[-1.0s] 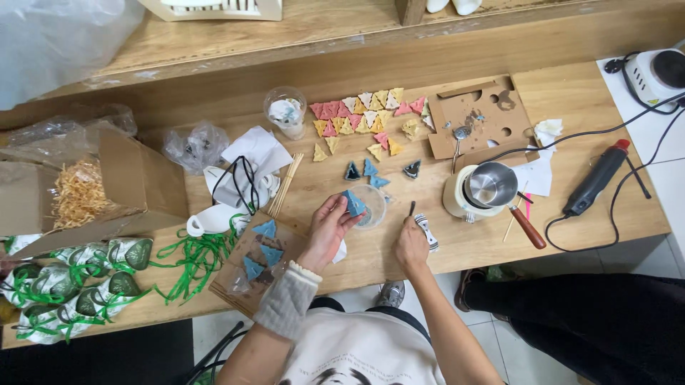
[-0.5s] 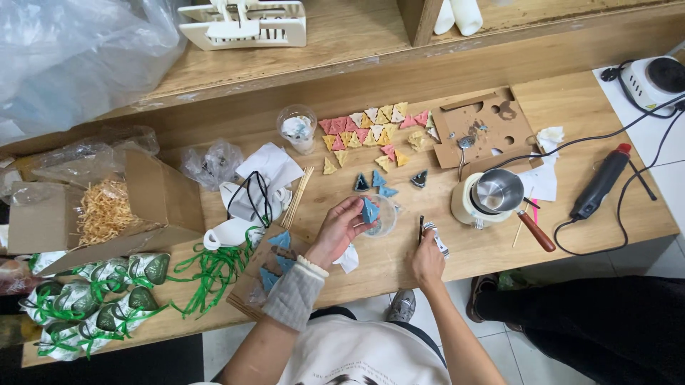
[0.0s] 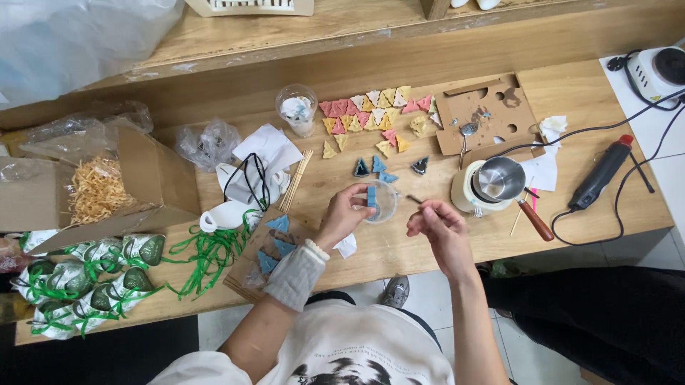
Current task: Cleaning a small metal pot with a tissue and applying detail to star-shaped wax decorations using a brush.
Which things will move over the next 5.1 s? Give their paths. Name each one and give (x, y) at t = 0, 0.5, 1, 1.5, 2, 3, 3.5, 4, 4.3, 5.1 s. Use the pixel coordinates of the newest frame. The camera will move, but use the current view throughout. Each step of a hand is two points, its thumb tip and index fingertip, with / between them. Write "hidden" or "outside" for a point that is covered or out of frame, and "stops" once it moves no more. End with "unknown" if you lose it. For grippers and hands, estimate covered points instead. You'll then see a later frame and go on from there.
thin black brush tool: (428, 209) (415, 202) (410, 205) (418, 199) (414, 200) (418, 197) (419, 197) (420, 194) (416, 196) (414, 192)
left hand: (374, 214)/(373, 190) (376, 214)/(371, 192) (373, 211)/(367, 187) (369, 212)/(368, 189) (363, 196)/(369, 186) (372, 210)/(376, 197) (369, 205)/(372, 189) (370, 205)/(375, 184) (367, 207)/(380, 184) (360, 203)/(377, 182)
right hand: (430, 212)/(418, 204) (402, 194)/(398, 195) (398, 199)/(393, 199) (405, 193)/(398, 194) (404, 192)/(398, 193) (409, 189)/(400, 193) (406, 188)/(399, 189) (409, 185)/(401, 186) (407, 189)/(399, 191) (400, 185)/(394, 187)

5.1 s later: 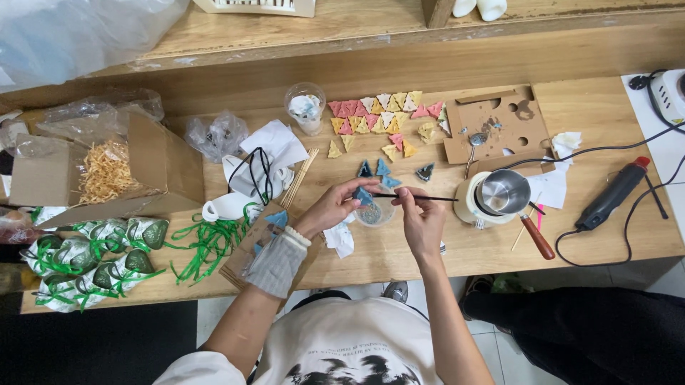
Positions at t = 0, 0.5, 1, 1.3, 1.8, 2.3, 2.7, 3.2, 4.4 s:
thin black brush tool: (415, 197) (415, 196) (416, 200) (417, 200) (414, 201) (412, 202) (409, 212) (403, 212) (418, 209)
left hand: (361, 204)/(380, 184) (365, 208)/(381, 188) (363, 207)/(376, 187) (362, 206)/(376, 183) (365, 210)/(379, 187) (365, 207)/(379, 185) (359, 176)/(374, 180) (369, 183)/(380, 188) (367, 181)/(379, 182)
right hand: (402, 188)/(396, 190) (403, 185)/(396, 187) (402, 192)/(398, 194) (403, 190)/(399, 193) (404, 194)/(402, 193) (404, 197)/(401, 192) (396, 208)/(394, 205) (391, 211)/(389, 208) (407, 205)/(401, 201)

